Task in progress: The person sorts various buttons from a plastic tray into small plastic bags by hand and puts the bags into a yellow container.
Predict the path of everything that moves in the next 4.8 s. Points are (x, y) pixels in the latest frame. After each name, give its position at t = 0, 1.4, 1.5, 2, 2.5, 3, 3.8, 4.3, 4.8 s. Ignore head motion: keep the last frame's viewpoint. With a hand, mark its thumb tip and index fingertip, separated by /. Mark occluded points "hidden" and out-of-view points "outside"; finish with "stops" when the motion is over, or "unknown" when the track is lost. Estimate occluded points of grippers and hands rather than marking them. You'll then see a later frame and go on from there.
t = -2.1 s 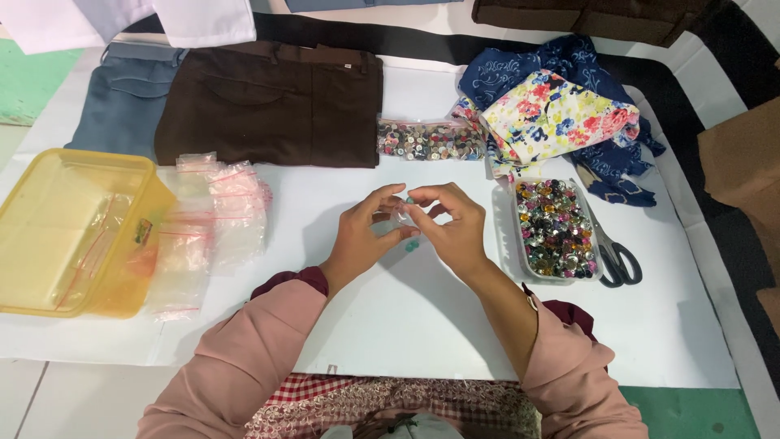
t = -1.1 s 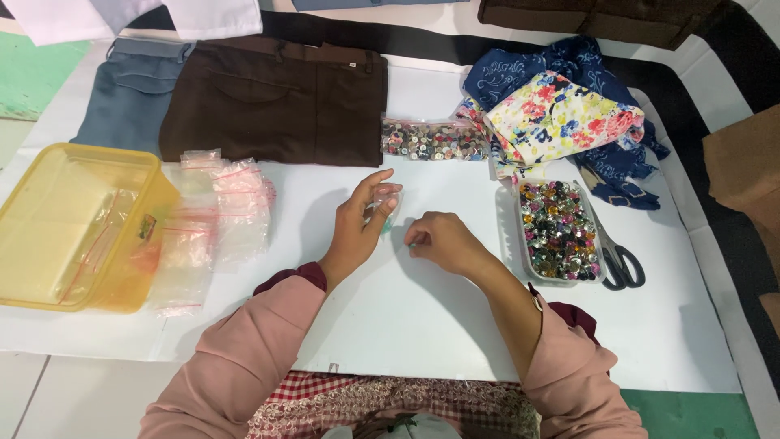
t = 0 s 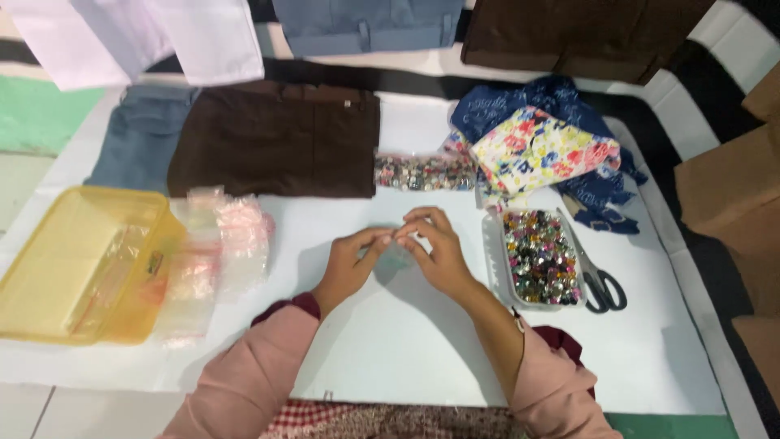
small zip bag with teal buttons: (395, 250) (86, 244) (108, 249) hidden hidden hidden hidden hidden hidden
left hand: (387, 239)/(395, 230) (26, 251)/(33, 237) (61, 249)/(69, 243) (113, 262)/(103, 247) (205, 204)/(205, 184) (480, 231)/(484, 221) (504, 224)/(504, 217) (489, 237)/(486, 230) (399, 253)/(397, 248)
right hand: (400, 238)/(399, 236) (112, 248)/(93, 218) (119, 242)/(107, 228) (131, 234)/(141, 234) (329, 191)/(324, 174) (557, 234)/(556, 222) (536, 236)/(533, 228) (524, 231)/(523, 223) (421, 255)/(418, 249)

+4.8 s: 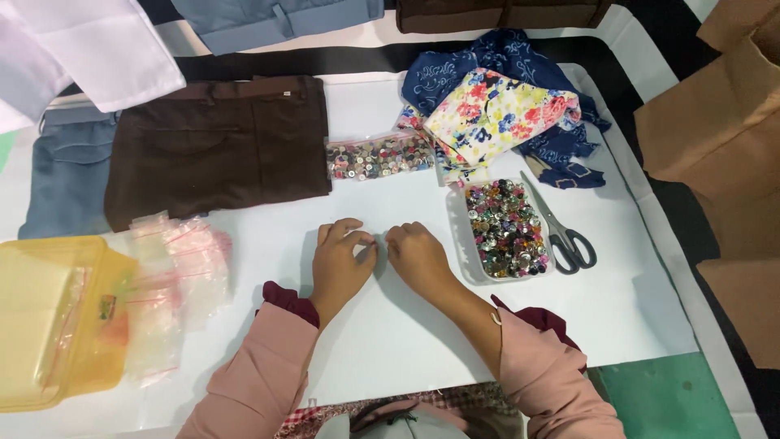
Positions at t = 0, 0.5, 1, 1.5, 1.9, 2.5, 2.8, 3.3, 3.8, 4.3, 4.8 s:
left hand: (371, 250)/(369, 245) (376, 258)/(379, 237) (477, 267)/(481, 255) (476, 234)/(476, 224) (478, 233)/(475, 227) (487, 198)/(484, 193) (493, 199)/(484, 202) (494, 196)/(486, 200) (490, 185)/(483, 183) (390, 221)/(381, 221) (372, 262)/(368, 259)
right hand: (395, 247)/(391, 241) (398, 260)/(395, 247) (547, 254)/(546, 243) (536, 229)/(532, 220) (514, 197)/(507, 192) (506, 196)/(503, 192) (507, 196)/(502, 194) (514, 191)/(507, 193) (497, 194)/(497, 191) (482, 190)/(482, 183) (391, 259)/(388, 250)

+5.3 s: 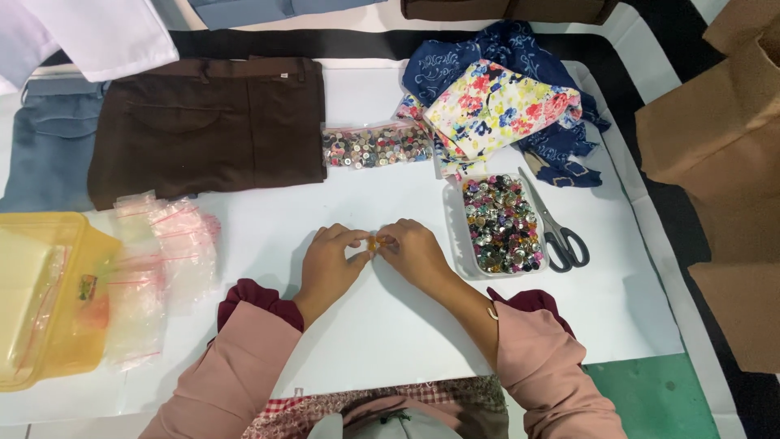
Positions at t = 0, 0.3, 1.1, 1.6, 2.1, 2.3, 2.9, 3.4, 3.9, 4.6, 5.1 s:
orange button: hidden hidden hidden hidden (539, 222) (513, 212) (386, 249) stops
left hand: (366, 255)/(366, 238) (391, 241)/(397, 221) (468, 227)/(466, 222) (470, 226)/(466, 222) (428, 225)/(423, 221) (373, 242)/(371, 240) (369, 256)/(364, 254) (367, 260)/(363, 256) (454, 266)/(454, 257) (497, 271)/(493, 267) (492, 269)/(495, 265)
right hand: (384, 249)/(380, 237) (429, 239)/(425, 224) (536, 237)/(536, 220) (529, 233)/(530, 220) (533, 230)/(540, 217) (511, 215)/(519, 206) (389, 258)/(389, 250) (393, 258)/(391, 248) (502, 244)/(502, 236) (531, 261)/(531, 247) (537, 242)/(537, 235)

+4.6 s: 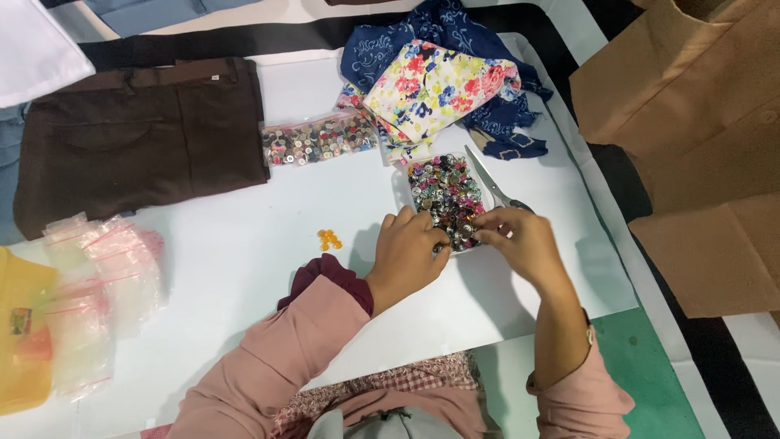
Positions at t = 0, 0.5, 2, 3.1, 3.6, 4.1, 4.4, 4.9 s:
small clear zip bag: hidden hidden hidden hidden hidden (85, 351) (85, 351) (71, 376)
left hand: (446, 250)/(442, 246) (442, 248)/(444, 244) (445, 243)/(442, 244) (316, 258)/(315, 257) (307, 259)/(306, 256) (130, 350)/(124, 339) (61, 405)/(39, 390) (65, 397)/(44, 393)
right hand: (477, 235)/(477, 221) (482, 216)/(482, 209) (471, 224)/(478, 214) (347, 254)/(347, 250) (344, 247)/(342, 244) (183, 322)/(176, 318) (103, 350)/(87, 353) (89, 365)/(31, 374)

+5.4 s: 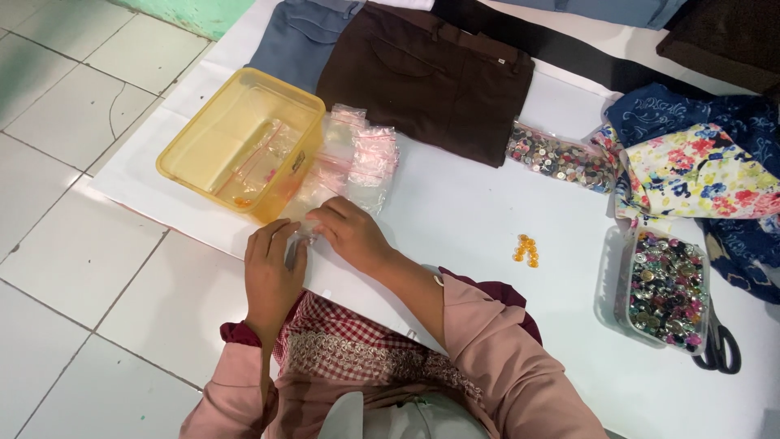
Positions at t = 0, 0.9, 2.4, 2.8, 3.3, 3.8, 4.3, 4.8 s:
small clear zip bag: (305, 230) (475, 230) (501, 217) (501, 217) (500, 210) (494, 209) (496, 212) (488, 213)
left hand: (303, 240)/(297, 225) (480, 244)/(491, 241) (517, 231)/(517, 194) (514, 226)/(528, 187) (515, 218)/(528, 179) (519, 220)/(519, 195) (523, 220)/(515, 196) (517, 225)/(509, 199)
right hand: (315, 222)/(310, 215) (482, 233)/(480, 230) (519, 223)/(511, 215) (517, 215)/(513, 210) (536, 204)/(530, 201) (538, 237)/(523, 229) (535, 217)/(529, 209) (518, 213)/(516, 200)

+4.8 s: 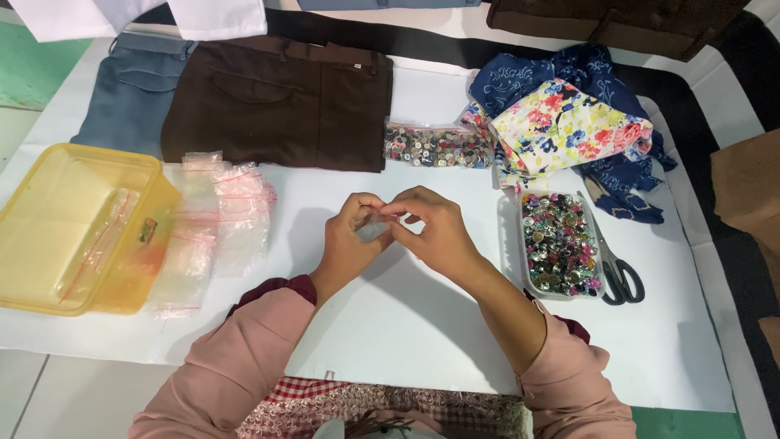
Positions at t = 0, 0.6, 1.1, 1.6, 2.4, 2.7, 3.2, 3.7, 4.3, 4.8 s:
orange button: (421, 256) (421, 256) (421, 256) (421, 256) (421, 256) (421, 256) (421, 256) (421, 256) (419, 215) hidden
left hand: (399, 232)/(382, 209) (398, 225)/(378, 204) (398, 227)/(375, 202) (401, 232)/(381, 207) (399, 226)/(384, 200) (403, 232)/(386, 201) (401, 233)/(385, 197) stops
right hand: (390, 223)/(382, 211) (418, 240)/(410, 237) (409, 214)/(408, 205) (389, 218)/(386, 208) (432, 242)/(428, 241) (402, 206)/(407, 193) (388, 223)/(389, 210) (441, 274)/(416, 248) (420, 221)/(418, 212) (385, 228)/(389, 213)

